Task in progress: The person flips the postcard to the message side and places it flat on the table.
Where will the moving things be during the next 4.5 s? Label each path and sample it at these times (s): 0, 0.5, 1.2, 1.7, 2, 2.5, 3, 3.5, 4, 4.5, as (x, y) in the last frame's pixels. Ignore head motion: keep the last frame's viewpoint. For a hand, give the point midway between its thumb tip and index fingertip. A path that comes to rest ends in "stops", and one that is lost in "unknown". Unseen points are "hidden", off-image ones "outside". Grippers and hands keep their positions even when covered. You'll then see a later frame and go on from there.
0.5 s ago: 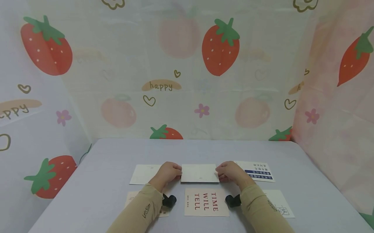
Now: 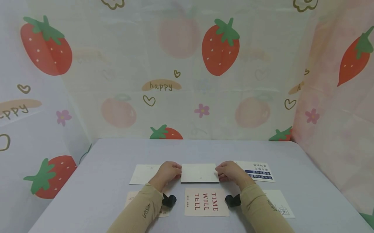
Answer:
left hand: (180, 167) (180, 166) (179, 165) (183, 163) (186, 163) (191, 162) (200, 163) (211, 164) (219, 164) (225, 168)
right hand: (212, 166) (212, 166) (213, 165) (219, 162) (225, 160) (237, 159) (248, 160) (257, 163) (261, 164) (262, 165)

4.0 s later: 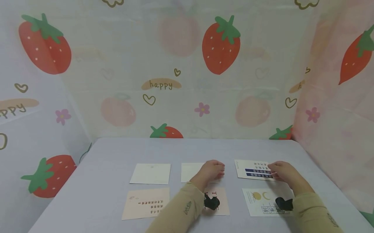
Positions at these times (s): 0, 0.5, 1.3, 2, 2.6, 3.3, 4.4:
left hand: (220, 163) (225, 166) (228, 167) (228, 167) (230, 164) (229, 167) (229, 171)

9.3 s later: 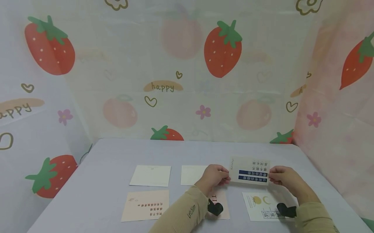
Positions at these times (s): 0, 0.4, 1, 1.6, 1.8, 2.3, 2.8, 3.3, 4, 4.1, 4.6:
white postcard with blue text stripes: (250, 171) (251, 171) (251, 172) (249, 177) (251, 176) (251, 179) (251, 180) (250, 180) (250, 177) stops

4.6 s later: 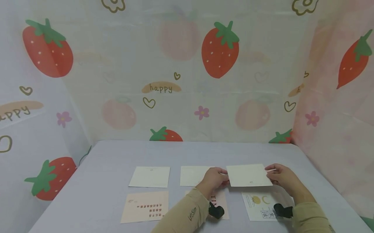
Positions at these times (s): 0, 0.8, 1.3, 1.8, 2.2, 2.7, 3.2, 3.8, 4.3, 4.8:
left hand: (224, 171) (225, 174) (226, 177) (227, 177) (226, 177) (225, 175) (223, 173) (224, 172) (227, 179) (228, 188)
right hand: (258, 168) (257, 168) (257, 169) (256, 169) (257, 168) (257, 168) (257, 169) (258, 167) (262, 173) (273, 182)

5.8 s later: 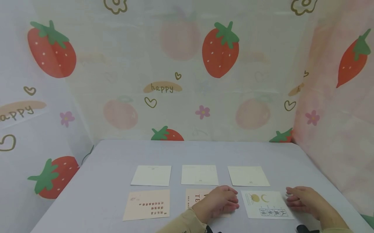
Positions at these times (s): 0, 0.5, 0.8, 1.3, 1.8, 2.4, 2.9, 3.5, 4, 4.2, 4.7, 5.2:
white postcard with sun and moon: (266, 205) (263, 205) (263, 205) (262, 205) (263, 204) (263, 204) (262, 202) (262, 198) (259, 195) (258, 193) (258, 192) (257, 188)
right hand: (277, 186) (275, 185) (275, 185) (275, 185) (271, 187) (271, 191) (272, 192) (272, 188) (269, 185) stops

